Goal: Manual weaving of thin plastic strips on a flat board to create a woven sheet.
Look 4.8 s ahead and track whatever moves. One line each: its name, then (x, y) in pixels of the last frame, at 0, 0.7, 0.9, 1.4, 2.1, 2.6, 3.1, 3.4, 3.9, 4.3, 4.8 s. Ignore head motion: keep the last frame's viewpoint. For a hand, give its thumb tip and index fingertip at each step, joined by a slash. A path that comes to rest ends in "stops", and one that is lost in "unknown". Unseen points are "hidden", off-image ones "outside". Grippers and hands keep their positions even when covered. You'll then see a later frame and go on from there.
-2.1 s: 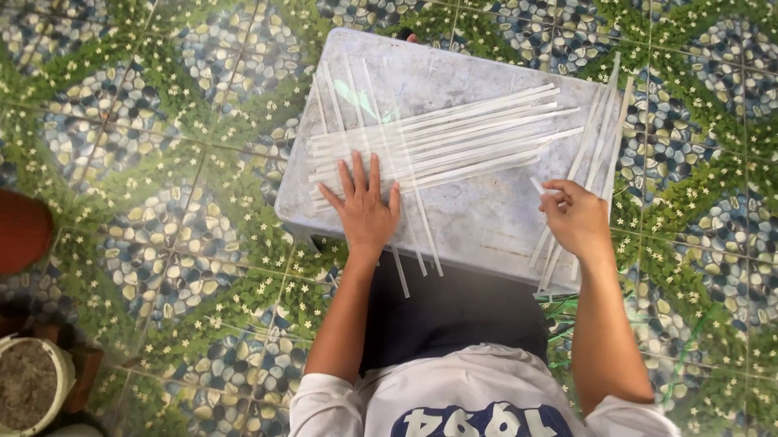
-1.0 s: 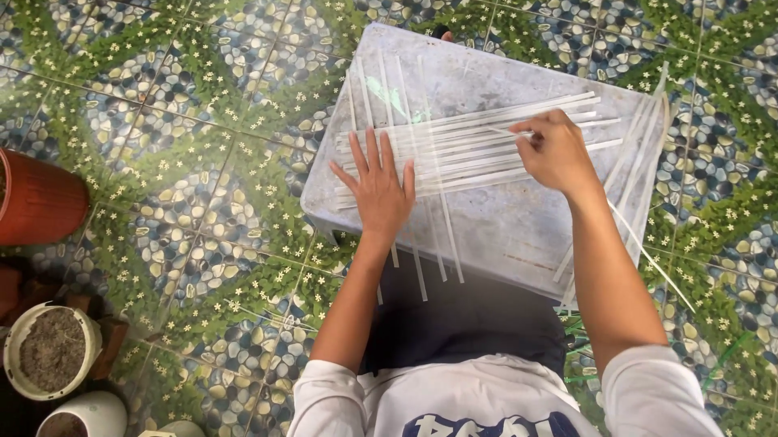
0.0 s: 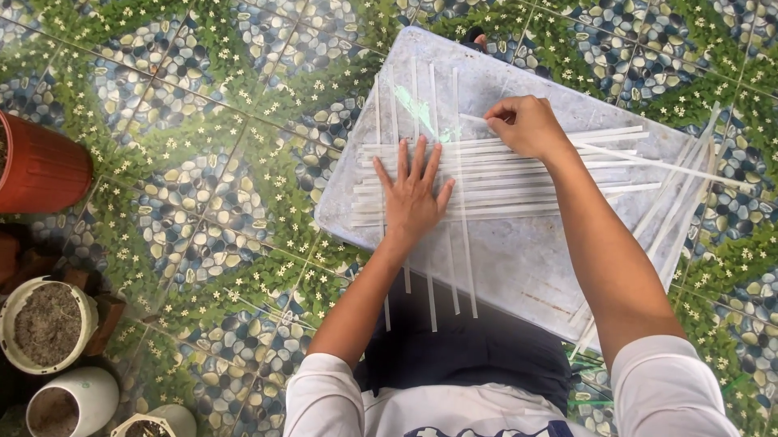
translucent white plastic strip: (605, 152) (584, 135) (580, 131) (566, 125) (554, 121) (550, 122) (538, 122) (538, 123) (530, 128) (525, 125) (521, 124)
left hand: (452, 179)/(438, 144) (452, 179)/(440, 143) (452, 179)/(435, 142) (451, 179)/(432, 143) (452, 180)/(433, 143) (453, 179)/(428, 140) (450, 177)/(413, 144) stops
right hand: (494, 125)/(489, 120) (481, 132)/(475, 129) (480, 130)/(474, 127) (469, 129)/(463, 120) (468, 124)/(467, 118) (436, 123)/(435, 117) (435, 132)/(434, 121) (435, 133)/(432, 127) (430, 138)/(430, 123) stops

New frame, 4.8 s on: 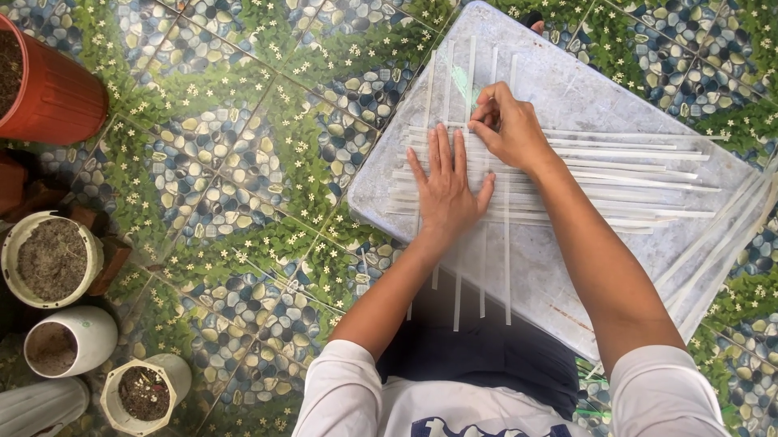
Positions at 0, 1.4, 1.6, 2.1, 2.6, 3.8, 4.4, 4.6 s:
translucent white plastic strip: (583, 134) (567, 135) (563, 135) (563, 134) (554, 134) (550, 140) stops
right hand: (475, 127)/(480, 111) (450, 120)/(456, 122) (444, 122)/(451, 117) (442, 121)/(447, 118) (455, 114)/(450, 107) (488, 131)/(478, 129) (492, 139)/(471, 129) (490, 142)/(468, 130)

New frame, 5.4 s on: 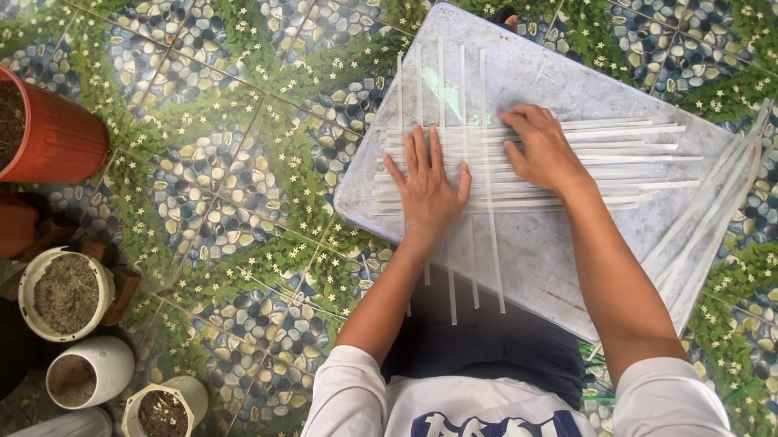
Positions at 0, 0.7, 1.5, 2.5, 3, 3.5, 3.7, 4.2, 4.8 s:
translucent white plastic strip: (523, 124) (526, 127) (540, 135) stops
translucent white plastic strip: hidden hidden hidden (688, 254) (688, 257) (672, 264) (678, 266) (691, 256) (708, 243)
left hand: (463, 167)/(432, 129) (462, 165)/(433, 128) (465, 168)/(436, 131) (489, 181)/(475, 141) (481, 181)/(476, 143) (486, 186)/(473, 145) (485, 186)/(473, 146) (483, 183)/(471, 145) (477, 174)/(454, 137)
right hand: (508, 144)/(502, 119) (473, 166)/(491, 123) (476, 166)/(491, 123) (632, 324)/(615, 289) (613, 343)/(610, 324) (589, 365)/(585, 349) (595, 361)/(592, 350) outside (585, 168)/(577, 159)

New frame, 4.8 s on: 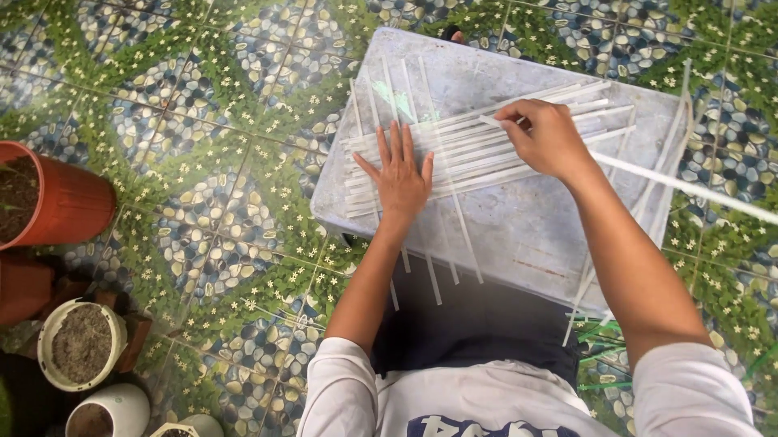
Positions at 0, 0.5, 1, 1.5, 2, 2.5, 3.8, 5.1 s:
translucent white plastic strip: (632, 168) (587, 102) (571, 99) (548, 85) (540, 90) (541, 92) (527, 80) (529, 87)
right hand: (509, 125)/(501, 119) (471, 105)/(460, 103) (463, 103)/(452, 102) (452, 109)/(445, 100) (448, 107)/(441, 93) (451, 107)/(447, 96) (445, 99)/(444, 95) (450, 98)/(449, 94)

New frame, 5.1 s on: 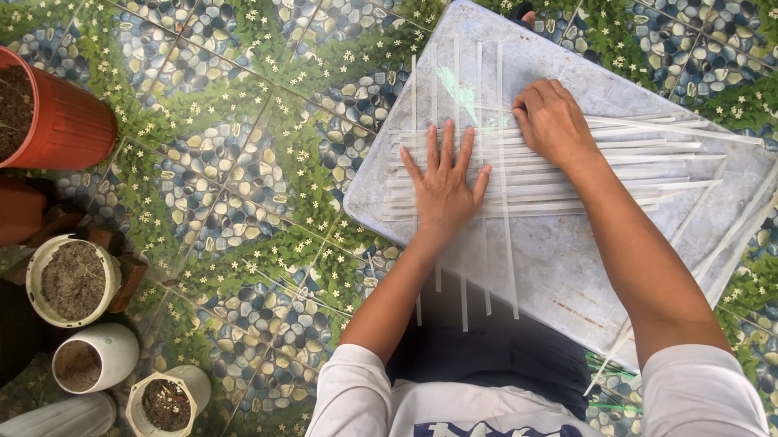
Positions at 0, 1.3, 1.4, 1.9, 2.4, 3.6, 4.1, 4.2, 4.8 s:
translucent white plastic strip: (617, 121) (618, 121) (608, 125) (599, 114) (590, 115) (570, 113) stops
left hand: (489, 168)/(469, 127) (490, 168)/(470, 127) (490, 168)/(470, 126) (489, 168)/(469, 127) (488, 169)/(466, 128) (481, 168)/(454, 129) (470, 166)/(453, 141) stops
right hand: (521, 110)/(521, 105) (518, 119)/(511, 110) (519, 121)/(511, 110) (496, 118)/(491, 110) (473, 118)/(474, 117) (465, 121)/(459, 86) (454, 120)/(450, 114) (452, 120)/(449, 113) (475, 99)/(464, 91)

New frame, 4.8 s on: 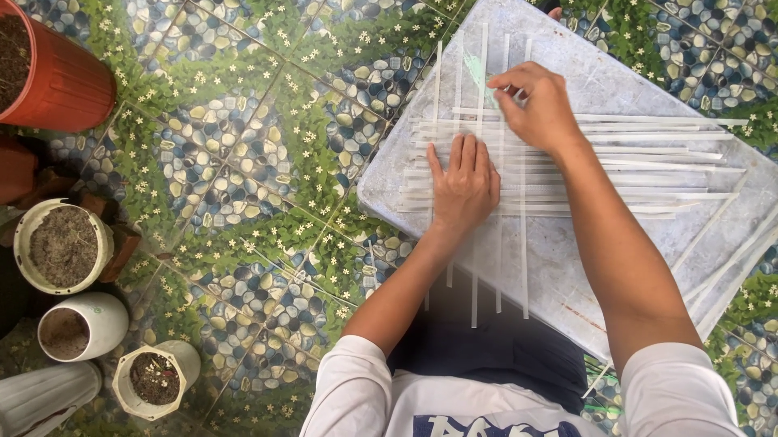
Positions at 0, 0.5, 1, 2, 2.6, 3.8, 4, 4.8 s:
right hand: (502, 96)/(491, 88) (517, 115)/(508, 104) (550, 121)/(544, 108) (543, 120)/(537, 113) (548, 121)/(542, 113) stops

